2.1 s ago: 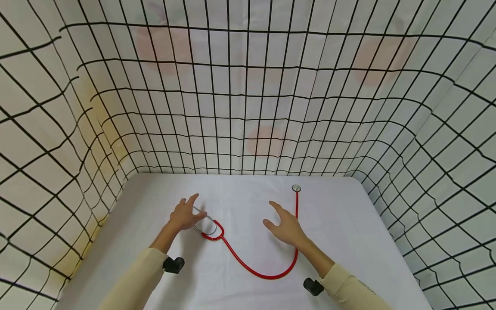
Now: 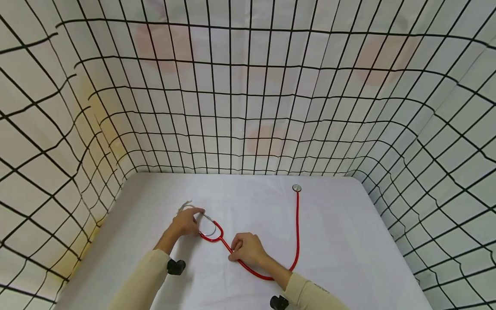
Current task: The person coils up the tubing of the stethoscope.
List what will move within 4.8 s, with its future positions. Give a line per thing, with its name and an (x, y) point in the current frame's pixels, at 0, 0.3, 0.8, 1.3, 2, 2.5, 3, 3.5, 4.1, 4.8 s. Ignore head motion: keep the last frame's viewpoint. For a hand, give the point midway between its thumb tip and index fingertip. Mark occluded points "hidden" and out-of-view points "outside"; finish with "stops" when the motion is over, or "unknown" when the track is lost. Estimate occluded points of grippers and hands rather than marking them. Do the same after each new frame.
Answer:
red stethoscope: (232, 251) (231, 251) (237, 242) (245, 232) (262, 218) (272, 212) (276, 212) stops
left hand: (204, 221) (204, 221) (203, 225) (204, 228) (214, 232) (219, 226) (221, 221) (224, 220) (221, 216) (221, 215)
right hand: (235, 253) (237, 254) (243, 246) (251, 234) (269, 219) (281, 212) (286, 212) (289, 211) (290, 209) (291, 214)

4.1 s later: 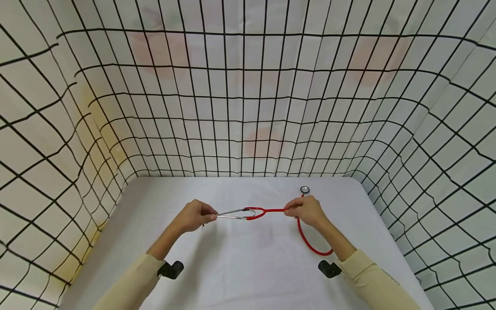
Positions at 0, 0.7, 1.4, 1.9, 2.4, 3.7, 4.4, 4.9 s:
red stethoscope: (277, 210) (277, 213) (272, 210) (269, 208) (269, 205) (275, 222) (268, 195) (256, 179)
left hand: (220, 217) (220, 217) (214, 209) (209, 206) (216, 213) (245, 222) (246, 203) (240, 193)
right hand: (288, 210) (289, 214) (290, 218) (292, 219) (286, 205) (256, 201) (249, 201) (242, 203)

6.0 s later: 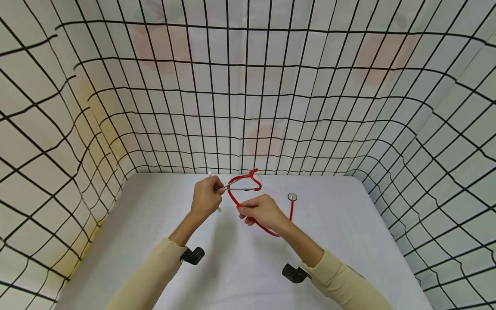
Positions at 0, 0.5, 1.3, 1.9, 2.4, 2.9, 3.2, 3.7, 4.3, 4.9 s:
red stethoscope: (241, 178) (228, 181) (257, 216) (269, 220) (273, 202) (268, 180) (257, 178) (254, 181) (241, 175) (232, 175)
left hand: (226, 189) (216, 193) (239, 218) (249, 222) (251, 210) (249, 191) (242, 186) (239, 188) (225, 183) (218, 184)
right hand: (241, 209) (249, 212) (251, 190) (261, 183) (262, 193) (256, 208) (251, 219) (251, 220) (255, 206) (255, 212)

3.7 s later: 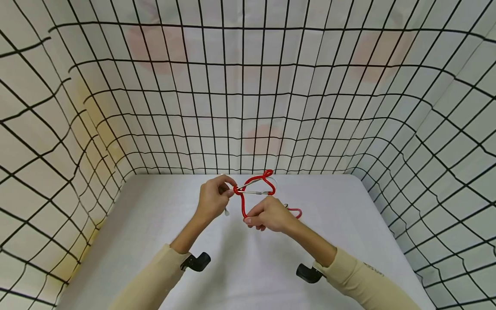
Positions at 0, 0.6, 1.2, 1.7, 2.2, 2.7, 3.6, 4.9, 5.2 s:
red stethoscope: (252, 181) (239, 175) (229, 176) (238, 188) (265, 222) (273, 219) (262, 188) (232, 188) (232, 187)
left hand: (237, 188) (223, 183) (216, 184) (224, 194) (245, 221) (256, 222) (246, 197) (218, 196) (220, 195)
right hand: (249, 220) (253, 206) (253, 212) (248, 210) (262, 189) (265, 198) (253, 215) stops

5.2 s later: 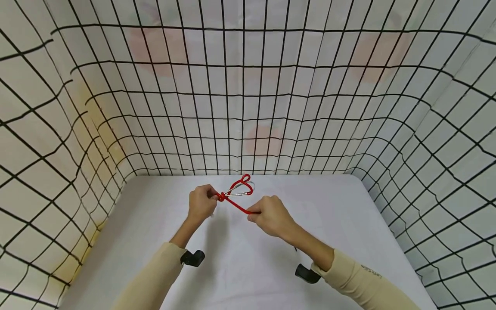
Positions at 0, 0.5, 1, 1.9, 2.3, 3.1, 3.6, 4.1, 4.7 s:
red stethoscope: (233, 188) (240, 203) (261, 218) (270, 207) (261, 194) (244, 185) (236, 182) (228, 189) (236, 197)
left hand: (220, 196) (228, 206) (245, 219) (251, 211) (244, 200) (230, 190) (223, 187) (216, 193) (225, 201)
right hand: (250, 215) (253, 206) (265, 192) (266, 201) (260, 206) (252, 206) (254, 206) (251, 216) (255, 203)

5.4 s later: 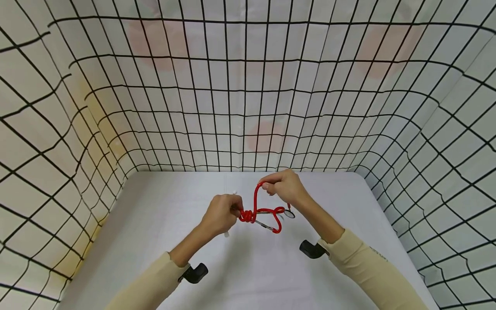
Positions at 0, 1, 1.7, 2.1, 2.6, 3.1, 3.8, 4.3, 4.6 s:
red stethoscope: (259, 213) (262, 196) (245, 185) (237, 182) (228, 183) (234, 191) (251, 210) (262, 213) (261, 206)
left hand: (243, 213) (247, 199) (232, 190) (225, 187) (216, 187) (221, 192) (237, 210) (247, 213) (246, 206)
right hand: (265, 184) (258, 205) (252, 213) (252, 214) (257, 217) (256, 226) (260, 190) stops

